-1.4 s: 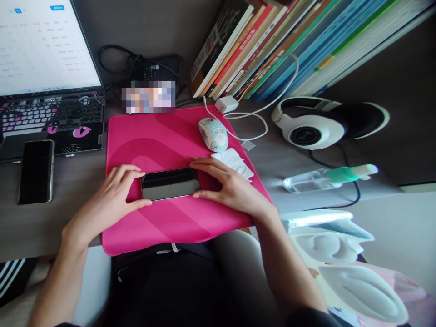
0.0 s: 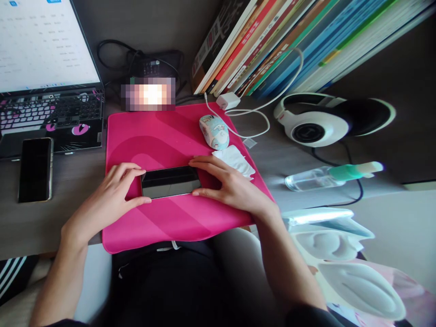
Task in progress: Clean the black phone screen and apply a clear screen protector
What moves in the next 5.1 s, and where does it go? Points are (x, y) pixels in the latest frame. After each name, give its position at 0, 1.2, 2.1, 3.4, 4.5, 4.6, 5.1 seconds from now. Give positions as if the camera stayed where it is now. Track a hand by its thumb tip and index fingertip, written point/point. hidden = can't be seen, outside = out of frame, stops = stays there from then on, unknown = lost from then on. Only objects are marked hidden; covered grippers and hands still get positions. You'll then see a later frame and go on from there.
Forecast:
white cleaning wipe: (235, 161) (235, 161) (235, 161) (235, 161) (219, 162) (200, 183) (191, 169)
right hand: (193, 192)/(185, 165) (192, 193)/(184, 166) (192, 192)/(185, 166) (191, 192)/(185, 165) (238, 177)/(217, 165) (223, 198)/(197, 184) (188, 192)/(184, 170)

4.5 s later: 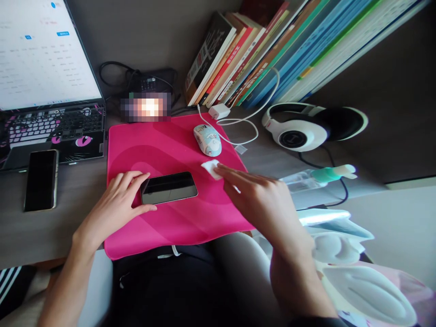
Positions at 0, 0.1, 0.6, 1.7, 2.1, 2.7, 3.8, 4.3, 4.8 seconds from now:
white cleaning wipe: (213, 169) (195, 188) (187, 176) (181, 192) (176, 176) (169, 179) (147, 183) (146, 189) (183, 191)
left hand: (156, 207)/(152, 175) (156, 205)/(152, 177) (155, 204)/(152, 178) (156, 203)/(152, 179) (156, 204)/(152, 180) (155, 203)/(152, 180) (141, 201)/(143, 183) (139, 196)/(141, 173) (150, 204)/(145, 178)
right hand: (230, 182)/(211, 171) (218, 202)/(193, 190) (185, 197)/(182, 176) (168, 224)/(175, 192) (165, 204)/(169, 176) (159, 209)/(163, 181) (136, 214)/(140, 187) (138, 222)/(139, 198) (184, 212)/(177, 194)

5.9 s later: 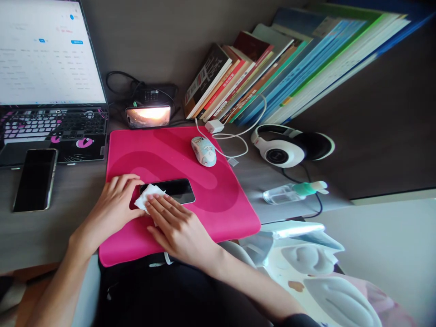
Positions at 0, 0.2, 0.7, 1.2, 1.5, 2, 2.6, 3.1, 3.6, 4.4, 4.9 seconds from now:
white cleaning wipe: (150, 197) (166, 200) (179, 184) (153, 194) (200, 180) (231, 186) stops
left hand: (141, 204)/(144, 185) (148, 208)/(144, 186) (150, 208)/(145, 185) (145, 206)/(143, 184) (150, 209)/(144, 185) (148, 205)/(152, 182) (145, 205)/(157, 189) stops
right hand: (151, 226)/(145, 205) (172, 220)/(162, 204) (171, 202)/(172, 184) (155, 215)/(147, 200) (216, 199)/(196, 182) (178, 193)/(174, 174) (178, 193)/(171, 180) (178, 194)/(171, 179) (178, 193)/(172, 178) (177, 199)/(178, 173) (184, 201)/(180, 177)

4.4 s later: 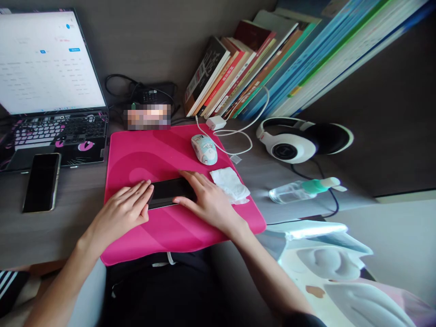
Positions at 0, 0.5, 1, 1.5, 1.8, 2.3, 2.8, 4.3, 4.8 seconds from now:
left hand: (141, 204)/(155, 189) (141, 205)/(154, 190) (142, 205)/(155, 190) (154, 211)/(149, 181) (154, 211)/(147, 184) (154, 211)/(146, 186) (150, 212)/(144, 187) stops
right hand: (174, 200)/(176, 173) (182, 202)/(177, 177) stops

